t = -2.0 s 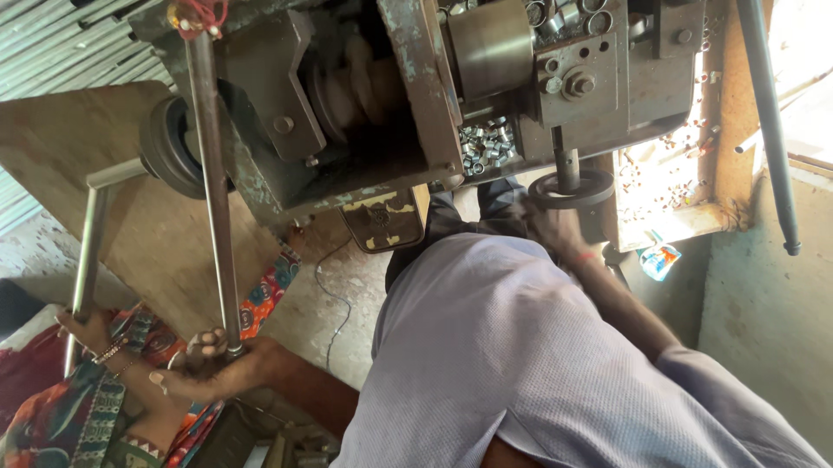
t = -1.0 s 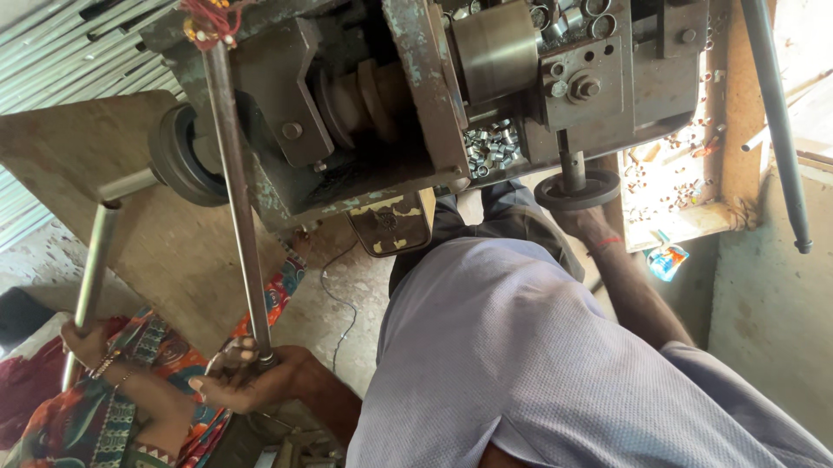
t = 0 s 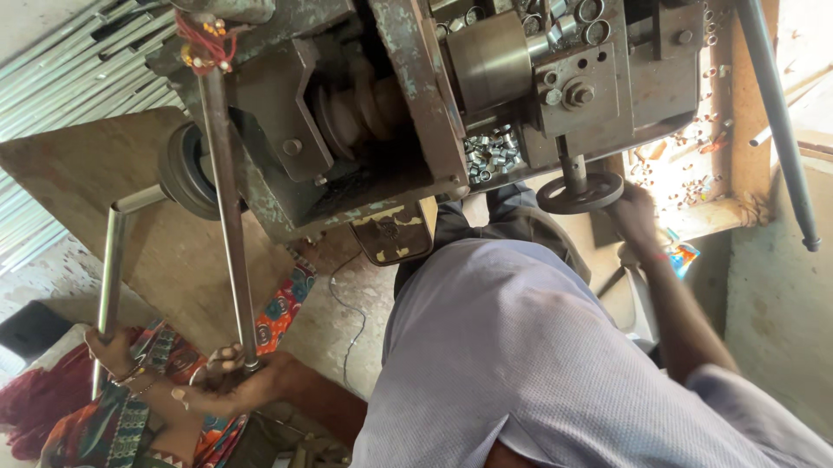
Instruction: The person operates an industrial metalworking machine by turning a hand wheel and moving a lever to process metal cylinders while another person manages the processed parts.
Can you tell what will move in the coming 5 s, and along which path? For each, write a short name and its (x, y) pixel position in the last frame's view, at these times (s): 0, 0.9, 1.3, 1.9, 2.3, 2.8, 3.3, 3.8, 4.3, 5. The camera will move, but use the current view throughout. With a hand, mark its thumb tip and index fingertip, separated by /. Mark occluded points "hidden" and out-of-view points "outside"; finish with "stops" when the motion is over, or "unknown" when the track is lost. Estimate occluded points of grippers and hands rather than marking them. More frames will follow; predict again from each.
left hand: (176, 396)/(208, 372) (206, 382)/(171, 389) (180, 396)/(197, 372) (184, 400)/(210, 372) (215, 405)/(236, 379) (173, 397)/(202, 373) (171, 398)/(204, 373) (176, 398)/(204, 375) (174, 402)/(198, 375) (167, 407)/(196, 377)
right hand: (587, 196)/(582, 195) (639, 191)/(595, 216) (606, 195)/(585, 222) (549, 215)/(558, 212) (557, 199)/(551, 189) (594, 203)/(582, 197) (619, 196)/(589, 206) (628, 195)/(594, 227) (586, 209)/(576, 206) (565, 215)/(564, 197)

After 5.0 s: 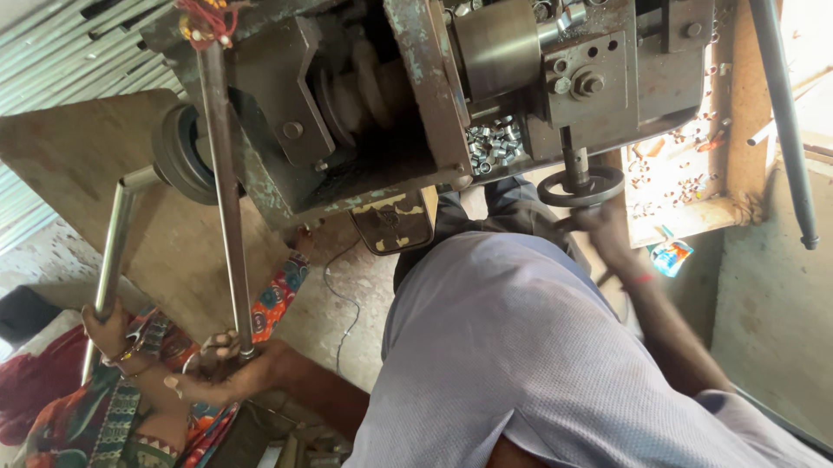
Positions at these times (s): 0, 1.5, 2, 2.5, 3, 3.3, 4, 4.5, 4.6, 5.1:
left hand: (171, 387)/(199, 358) (171, 387)/(184, 365) (180, 393)/(205, 364) (159, 387)/(190, 361) (160, 386)/(190, 361) (158, 386)/(193, 363) (186, 378)/(155, 377) (170, 395)/(201, 368) (189, 368)/(172, 370) (157, 389)/(187, 361)
right hand: (570, 205)/(569, 188) (550, 199)/(556, 189) (567, 195)/(565, 184) (580, 195)/(575, 186) (623, 190)/(582, 214) (639, 186)/(594, 213) (565, 212)/(556, 216) (538, 205)/(534, 196) (541, 214)/(538, 207) (558, 205)/(545, 215)

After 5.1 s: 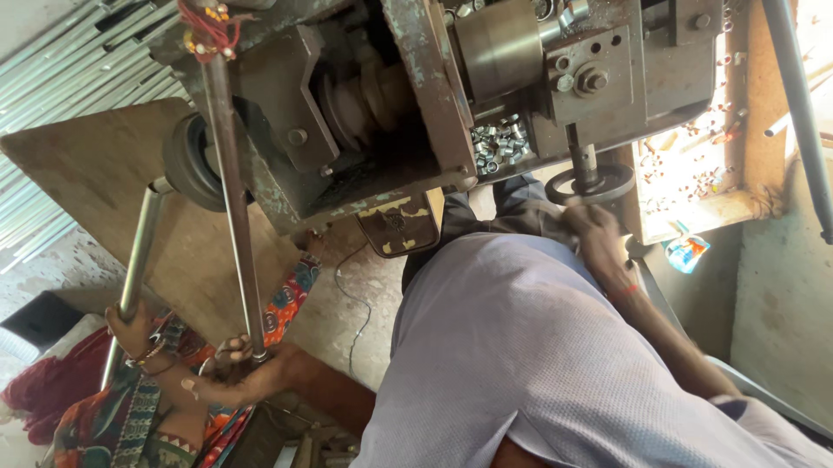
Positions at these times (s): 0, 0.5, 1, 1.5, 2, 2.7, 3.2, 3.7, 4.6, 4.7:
left hand: (188, 386)/(215, 358) (212, 373)/(178, 380) (198, 386)/(200, 363) (232, 357)/(194, 379) (217, 358)/(196, 369) (218, 374)/(182, 379) (216, 373)/(190, 372) (201, 380)/(202, 365) (203, 384)/(179, 376) (215, 373)/(182, 380)
right hand: (575, 200)/(561, 210) (647, 182)/(599, 208) (553, 195)/(556, 200) (573, 209)/(564, 203) (574, 201)/(571, 194) (642, 183)/(600, 207) (575, 194)/(572, 204) (567, 216)/(561, 216) (560, 203)/(561, 200) (596, 193)/(578, 210)

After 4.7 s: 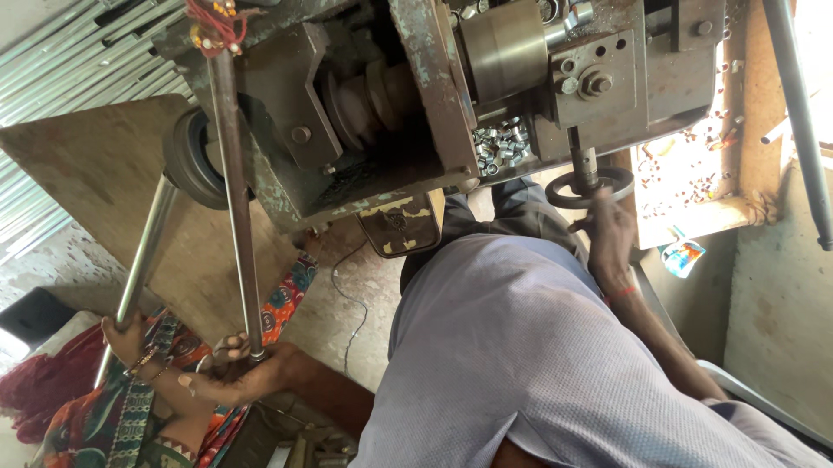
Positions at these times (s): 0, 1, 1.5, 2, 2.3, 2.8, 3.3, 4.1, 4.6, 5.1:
left hand: (215, 369)/(181, 375) (225, 350)/(183, 377) (205, 393)/(235, 367) (219, 371)/(219, 365) (198, 380)/(202, 363) (187, 385)/(198, 367) (197, 379)/(199, 362) (234, 344)/(191, 390) (212, 356)/(175, 387) (201, 380)/(168, 379)
right hand: (599, 193)/(580, 210) (603, 201)/(597, 200) (570, 194)/(570, 180) (543, 197)/(550, 196) (595, 203)/(590, 200) (626, 189)/(591, 213) (659, 184)/(615, 216) (562, 207)/(570, 203) (580, 210)/(571, 207) (612, 195)/(581, 210)

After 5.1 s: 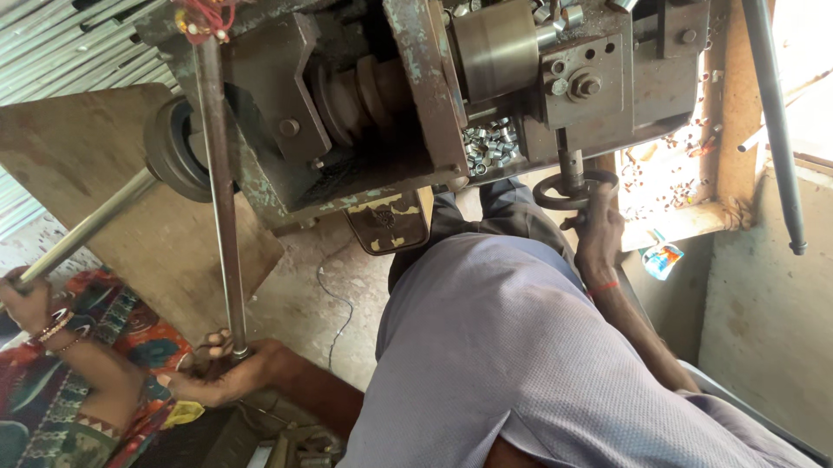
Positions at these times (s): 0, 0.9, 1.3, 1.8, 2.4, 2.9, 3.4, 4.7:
left hand: (195, 371)/(162, 370) (205, 341)/(155, 376) (206, 340)/(161, 378) (184, 373)/(173, 364) (200, 353)/(157, 375) (170, 387)/(173, 359) (204, 352)/(159, 376) (181, 378)/(150, 369)
right hand: (600, 193)/(571, 208) (571, 195)/(562, 213) (568, 210)/(562, 209) (542, 207)/(542, 207) (592, 194)/(566, 212) (639, 188)/(596, 219) (578, 197)/(574, 197) (601, 195)/(571, 205)

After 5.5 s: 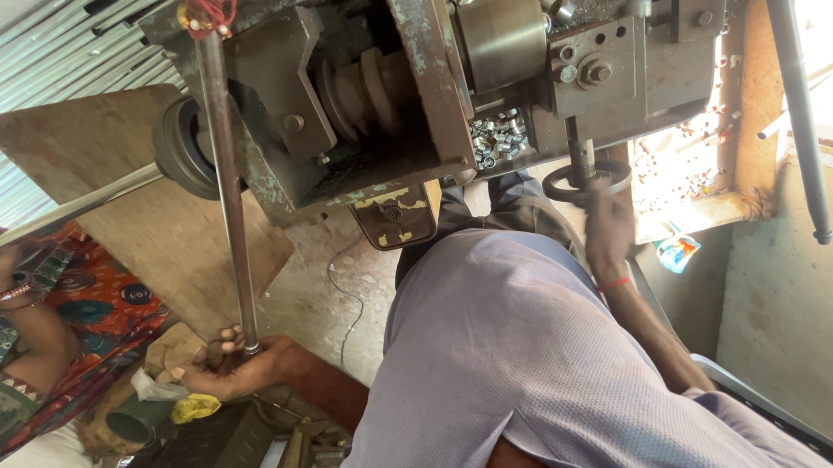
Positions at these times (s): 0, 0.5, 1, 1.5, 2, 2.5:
left hand: (199, 375)/(182, 357) (192, 380)/(174, 355) (211, 348)/(167, 368) (187, 374)/(193, 352) (179, 382)/(202, 352) (185, 370)/(190, 355)
right hand: (593, 182)/(576, 206) (567, 210)/(563, 209) (556, 200)/(558, 185) (596, 188)/(576, 209) (646, 177)/(607, 211) (596, 184)/(590, 179)

